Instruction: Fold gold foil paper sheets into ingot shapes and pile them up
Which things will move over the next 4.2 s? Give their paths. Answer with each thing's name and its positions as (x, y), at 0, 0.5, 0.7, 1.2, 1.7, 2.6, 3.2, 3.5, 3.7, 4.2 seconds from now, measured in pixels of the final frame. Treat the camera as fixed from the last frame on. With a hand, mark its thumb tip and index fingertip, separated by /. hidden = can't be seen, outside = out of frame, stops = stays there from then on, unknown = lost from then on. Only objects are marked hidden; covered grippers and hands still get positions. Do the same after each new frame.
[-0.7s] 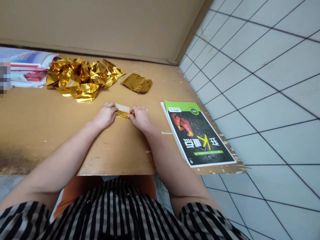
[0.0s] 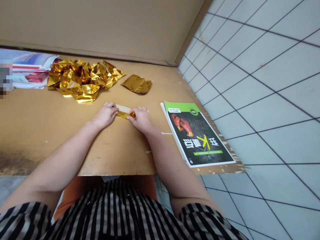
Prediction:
gold foil paper sheet: (123, 112) (120, 111) (119, 111) (117, 110) (119, 111) (122, 111) (124, 113) stops
left hand: (116, 111)/(119, 113) (115, 114)/(118, 116) (114, 114)/(118, 114) (110, 110)/(113, 110) (114, 112)/(119, 113) (117, 113)/(119, 113) (118, 114)/(119, 113) (118, 113)/(120, 114) (121, 116)/(123, 117) (128, 127)/(130, 117)
right hand: (126, 116)/(127, 114) (122, 115)/(118, 113) (117, 117)/(115, 112) (115, 118)/(115, 112) (116, 118)/(116, 111) (120, 124)/(118, 122) (128, 122)/(125, 125) (131, 123)/(125, 124) (134, 118)/(127, 120) (131, 115)/(129, 115)

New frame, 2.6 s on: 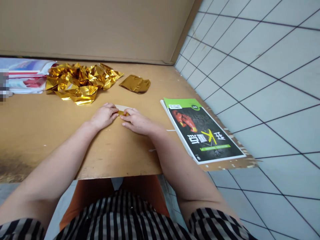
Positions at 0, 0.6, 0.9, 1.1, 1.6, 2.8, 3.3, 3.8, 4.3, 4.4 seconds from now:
left hand: (117, 113)/(119, 114) (118, 114)/(119, 113) (118, 113)/(120, 114) (120, 115)/(123, 117) (129, 127)/(130, 117) (128, 126)/(130, 118) (114, 109)/(118, 107) (115, 110)/(117, 103) (115, 107)/(118, 102) (115, 107)/(118, 104)
right hand: (121, 123)/(118, 122) (129, 121)/(126, 125) (131, 122)/(126, 123) (135, 117)/(128, 120) (131, 115)/(129, 115) (135, 109)/(135, 110) (132, 112)/(133, 110) (133, 113)/(130, 107) (133, 112)/(129, 111) (133, 112)/(130, 111)

